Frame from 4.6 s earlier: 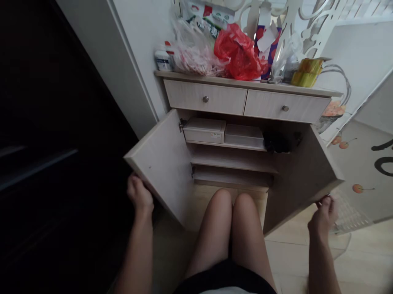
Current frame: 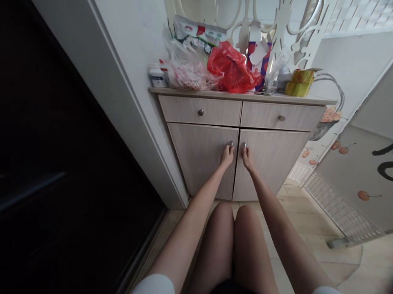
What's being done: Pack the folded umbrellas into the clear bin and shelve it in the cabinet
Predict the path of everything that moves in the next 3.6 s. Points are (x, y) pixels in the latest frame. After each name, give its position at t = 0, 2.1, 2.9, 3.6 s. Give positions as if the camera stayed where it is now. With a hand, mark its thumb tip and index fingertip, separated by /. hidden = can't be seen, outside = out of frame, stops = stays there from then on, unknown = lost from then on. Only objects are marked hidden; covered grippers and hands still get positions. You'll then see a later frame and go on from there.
left cabinet door: (206, 161) (142, 181) stops
right cabinet door: (270, 163) (324, 190) stops
clear plastic bin: hidden (242, 144) (244, 146) (239, 191)
left hand: (233, 148)/(234, 150) (151, 179)/(145, 176) (225, 148)/(226, 150) (208, 203)/(216, 204)
right hand: (244, 147)/(241, 152) (329, 194)/(330, 187) (261, 149)/(260, 151) (268, 206)/(263, 206)

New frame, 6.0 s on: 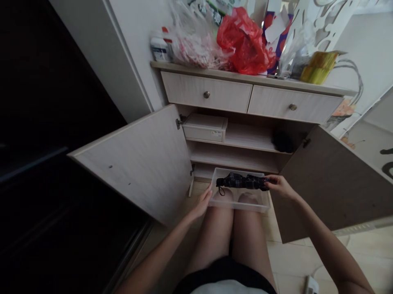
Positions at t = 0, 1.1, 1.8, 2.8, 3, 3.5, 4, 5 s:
navy folded umbrella: (279, 140) (278, 139) (267, 153) (238, 189) stops
blue plaid folded umbrella: (287, 143) (287, 143) (287, 143) (287, 143) (287, 143) (285, 142) (262, 169) (239, 199)

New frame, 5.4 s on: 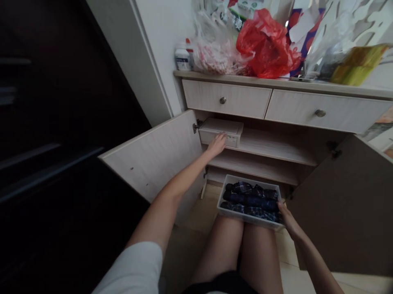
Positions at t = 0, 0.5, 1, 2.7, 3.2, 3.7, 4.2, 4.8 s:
white box-shaped bin cover: (221, 132) (227, 134) hidden (227, 167) (248, 175) (253, 177) (257, 150) (257, 143)
clear plastic bin: (251, 203) (252, 201) (253, 201) (279, 186) (284, 185) hidden hidden hidden
black plaid folded umbrella: (253, 190) (253, 190) (253, 190) (280, 176) hidden hidden hidden hidden
navy folded umbrella: (251, 201) (251, 201) (251, 201) (280, 186) hidden hidden hidden hidden
blue plaid folded umbrella: (249, 212) (249, 212) (249, 212) (277, 196) hidden hidden hidden hidden
left hand: (229, 145)/(229, 138) (236, 139)/(239, 137) unknown
right hand: (279, 202)/(269, 201) (280, 202)/(270, 200) (279, 203)/(272, 200) (300, 189)/(296, 185) (283, 182)/(276, 179) (286, 197)/(282, 182) (278, 157)/(279, 152) (278, 151)/(284, 147)

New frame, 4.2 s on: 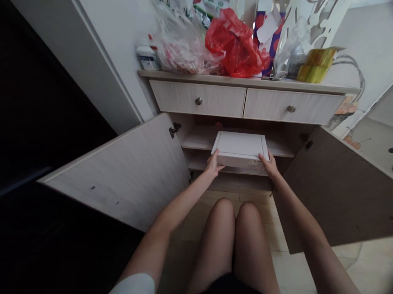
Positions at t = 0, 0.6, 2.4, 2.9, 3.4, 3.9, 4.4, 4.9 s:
left cabinet door: (130, 174) (130, 174) (130, 174) (130, 174) (147, 180) (183, 172) (202, 156) (205, 155)
right cabinet door: (335, 189) (335, 189) (335, 189) (335, 189) (319, 187) (300, 185) (279, 167) (276, 159)
white box-shaped bin cover: (240, 149) (239, 142) (240, 131) (240, 131) (240, 131) (240, 131) (240, 131) hidden

